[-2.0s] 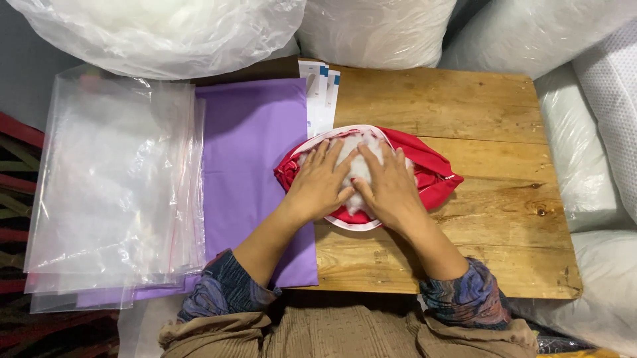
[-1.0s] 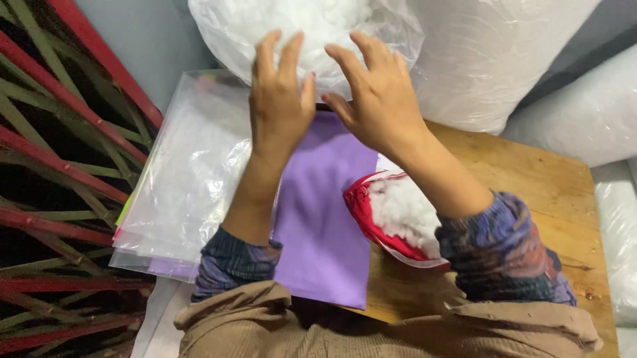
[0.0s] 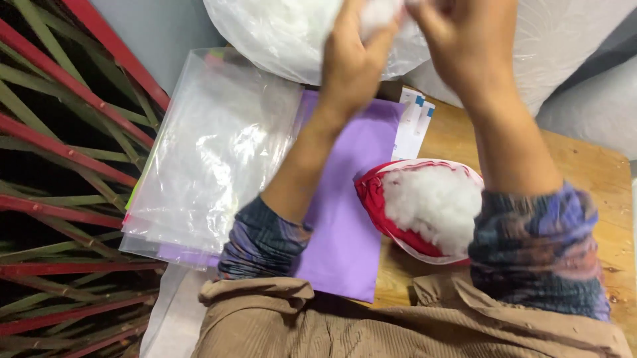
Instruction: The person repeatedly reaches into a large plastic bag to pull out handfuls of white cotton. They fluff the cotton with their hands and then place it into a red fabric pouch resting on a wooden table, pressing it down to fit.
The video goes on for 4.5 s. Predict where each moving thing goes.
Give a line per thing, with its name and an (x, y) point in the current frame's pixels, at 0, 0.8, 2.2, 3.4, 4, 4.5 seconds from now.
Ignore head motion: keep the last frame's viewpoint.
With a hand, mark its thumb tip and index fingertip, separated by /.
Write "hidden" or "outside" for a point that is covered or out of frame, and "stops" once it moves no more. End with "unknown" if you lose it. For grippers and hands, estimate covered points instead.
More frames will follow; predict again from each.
handful of white cotton: (382, 14) (449, 196) (447, 199) (459, 204) (423, 196) (436, 196)
left hand: (400, 14)/outside (425, 190)/(442, 157) (445, 213)/(464, 173) (427, 173)/(445, 165) (395, 193)/(397, 189) (412, 171)/(427, 161)
right hand: (420, 3)/(443, 16) (481, 192)/(483, 174) (467, 195)/(467, 187) (495, 211)/(493, 205) (440, 229)/(437, 203) (453, 212)/(444, 189)

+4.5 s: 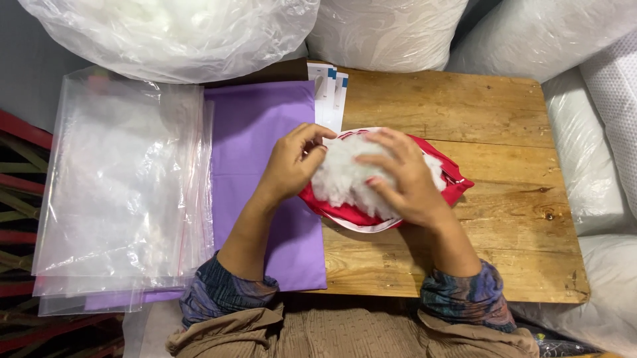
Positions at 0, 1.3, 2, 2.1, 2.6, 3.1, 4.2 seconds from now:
handful of white cotton: (350, 169) (393, 179) (380, 170) (371, 170) (365, 173) (361, 168) (360, 171)
left hand: (322, 149)/(334, 136) (392, 172)/(401, 148) (365, 174)/(374, 134) (367, 181)/(374, 138) (359, 177)/(364, 146) (330, 192)/(356, 151) (352, 158)/(360, 130)
right hand: (367, 181)/(355, 160) (411, 166)/(406, 144) (398, 173)/(398, 141) (379, 176)/(377, 141) (374, 176)/(367, 146) (372, 197)/(366, 168) (368, 166)/(365, 139)

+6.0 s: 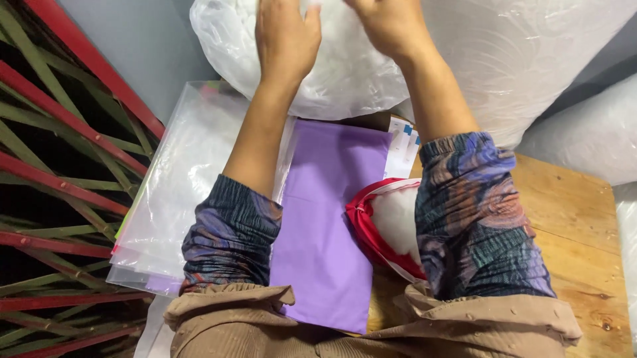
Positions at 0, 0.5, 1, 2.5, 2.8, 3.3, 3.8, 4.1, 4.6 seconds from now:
handful of white cotton: hidden hidden (434, 20) (450, 228) (443, 231) (449, 227) (433, 225) (446, 226) (447, 231)
left hand: (313, 2)/outside (336, 15)/(341, 3) (330, 27)/(325, 15) (432, 227)/(442, 202) (430, 220)/(436, 194) (425, 215)/(433, 190) (423, 218)/(433, 186) (417, 214)/(425, 188) (442, 236)/(443, 195)

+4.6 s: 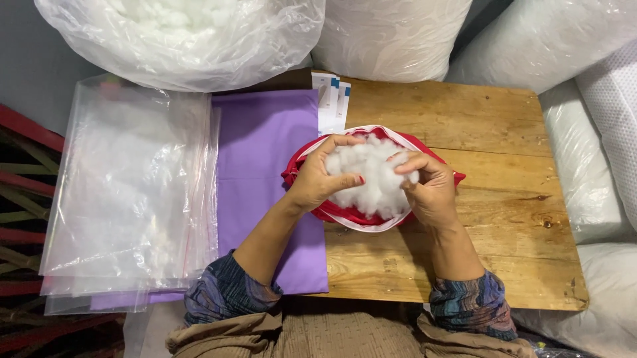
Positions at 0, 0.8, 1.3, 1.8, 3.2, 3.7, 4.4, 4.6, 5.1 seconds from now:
handful of white cotton: (373, 173) (381, 175) (378, 172) (377, 177) (393, 169) (373, 186) stops
left hand: (366, 179)/(361, 138) (360, 166)/(358, 162) (347, 171)/(359, 151) (361, 173)/(362, 160) (342, 145)/(343, 147) (364, 174)/(363, 173) (352, 170)/(355, 138) (361, 177)/(360, 130) (357, 175)/(359, 134)
right hand: (395, 180)/(399, 171) (417, 177)/(418, 148) (410, 167)/(416, 159) (395, 174)/(397, 167) (442, 171)/(453, 164) (372, 202)/(374, 190) (383, 187)/(392, 140) (377, 180)/(377, 167) (384, 191)/(383, 180)

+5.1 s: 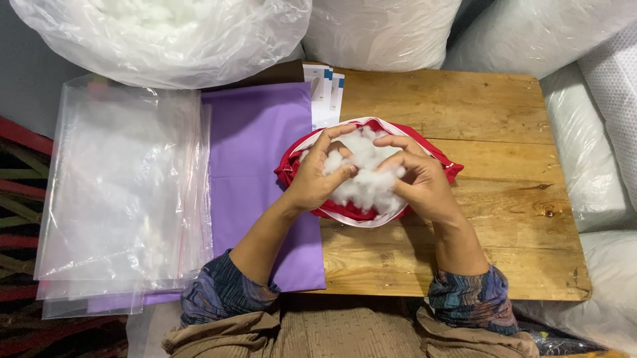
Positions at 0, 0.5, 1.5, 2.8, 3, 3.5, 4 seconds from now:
handful of white cotton: (366, 179) (388, 166) (372, 174) (385, 170) (393, 165) (371, 175) (383, 170)
left hand: (350, 170)/(350, 127) (344, 168)/(350, 125) (354, 165)/(357, 149) (353, 170)/(354, 154) (346, 160)/(343, 139) (360, 176)/(358, 150) (341, 160)/(338, 136)
right hand: (377, 185)/(377, 174) (412, 160)/(421, 152) (389, 165)/(385, 150) (412, 164)/(407, 141) (433, 164)/(437, 131) (379, 182)/(372, 146) (415, 176)/(408, 134)

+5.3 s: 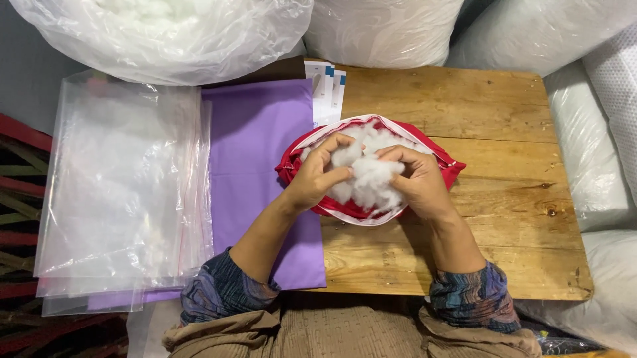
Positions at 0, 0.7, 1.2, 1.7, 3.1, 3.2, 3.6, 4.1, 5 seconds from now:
handful of white cotton: (369, 177) (370, 180) (370, 183) (389, 181) (370, 175) (365, 177) (365, 184) (384, 168) (359, 186)
left hand: (354, 171)/(356, 149) (358, 169)/(360, 153) (359, 176)/(361, 164) (361, 173)/(358, 163) (346, 155)/(347, 141) (348, 157)/(348, 147) (360, 165)/(360, 162) (312, 125)/(314, 124) (347, 202)/(339, 189)
right hand: (377, 176)/(380, 170) (378, 191)/(369, 152) (375, 186)/(371, 170) (414, 176)/(408, 169) (392, 172)/(399, 151) (375, 183)/(379, 146) (365, 184)/(364, 174) (442, 173)/(436, 160) (359, 213)/(350, 191)

